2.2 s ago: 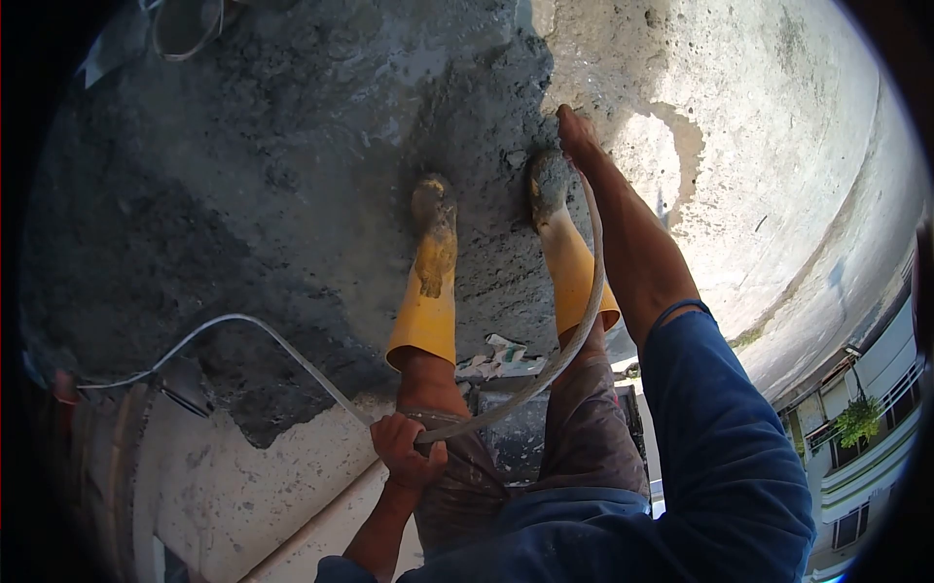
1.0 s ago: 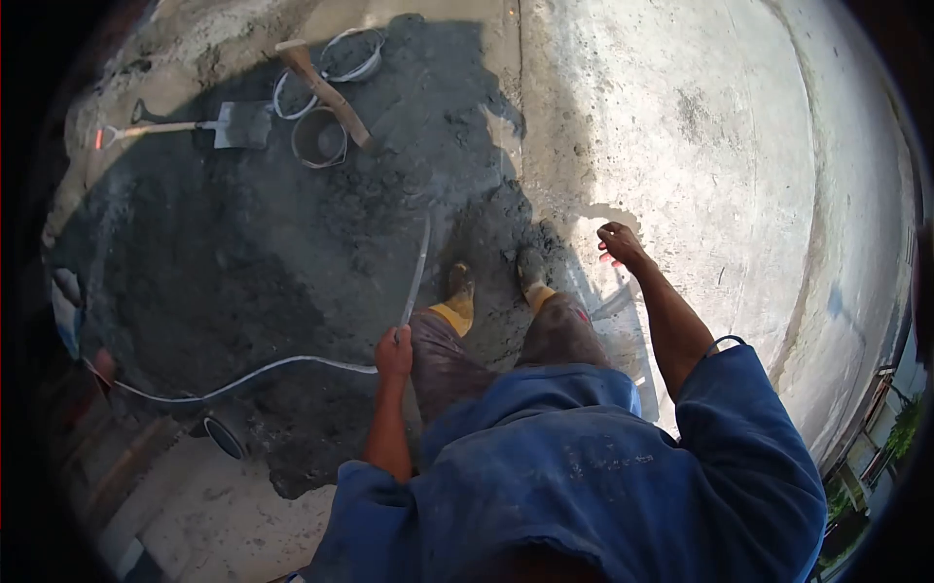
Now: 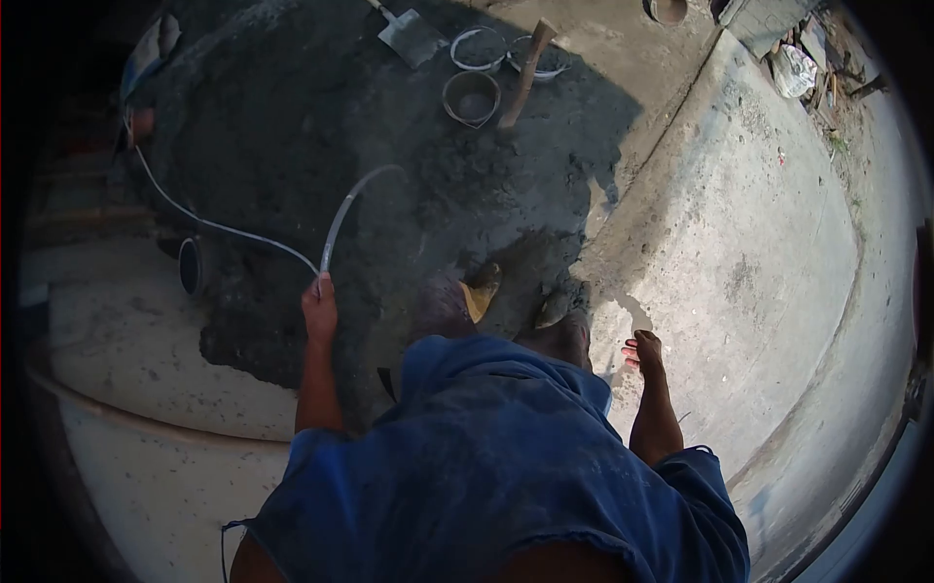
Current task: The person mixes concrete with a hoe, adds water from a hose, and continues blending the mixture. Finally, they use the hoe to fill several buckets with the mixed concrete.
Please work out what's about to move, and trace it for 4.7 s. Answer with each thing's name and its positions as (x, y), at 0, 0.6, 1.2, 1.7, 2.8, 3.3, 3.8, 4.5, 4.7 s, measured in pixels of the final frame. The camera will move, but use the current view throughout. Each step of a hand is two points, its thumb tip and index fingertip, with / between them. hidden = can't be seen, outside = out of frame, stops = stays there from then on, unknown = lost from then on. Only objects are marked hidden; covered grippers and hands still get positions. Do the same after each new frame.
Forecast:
translucent white water hose: (296, 254) (288, 277) (197, 246) (189, 258) (213, 301) (241, 299) (209, 296) (221, 307) (235, 314)
left hand: (325, 275)/(328, 296) (224, 273)/(238, 278) (124, 284)/(128, 275) (101, 279)/(102, 272) (160, 321)/(168, 324) (174, 334)/(180, 335) (128, 319)/(133, 322) (163, 343)/(165, 349) (165, 355)/(168, 358)
right hand: (636, 332)/(634, 331) (520, 249)/(528, 251) (399, 178)/(406, 181) (191, 260)/(190, 255) (181, 250)/(189, 249) (305, 163)/(317, 162) (251, 204)/(255, 203) (276, 198)/(281, 197) (272, 198)/(277, 197)

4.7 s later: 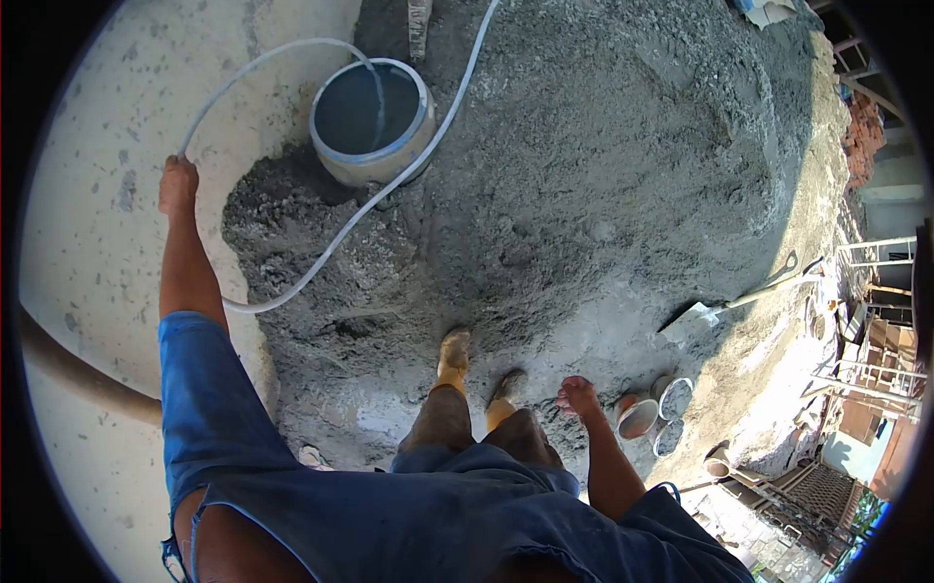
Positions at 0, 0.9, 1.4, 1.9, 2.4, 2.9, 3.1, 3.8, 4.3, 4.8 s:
translucent white water hose: (327, 255) (366, 202) (351, 209) (351, 209) (351, 209) (351, 209) (351, 209) (351, 209) (351, 209) hidden
left hand: (182, 156)/(179, 156) (233, 57)/(224, 45) (366, 380)/(365, 372) (422, 400)/(435, 419) unknown
right hand: (563, 385)/(562, 383) (551, 371)/(550, 369) (555, 373)/(553, 370) (524, 451)/(526, 447) unknown

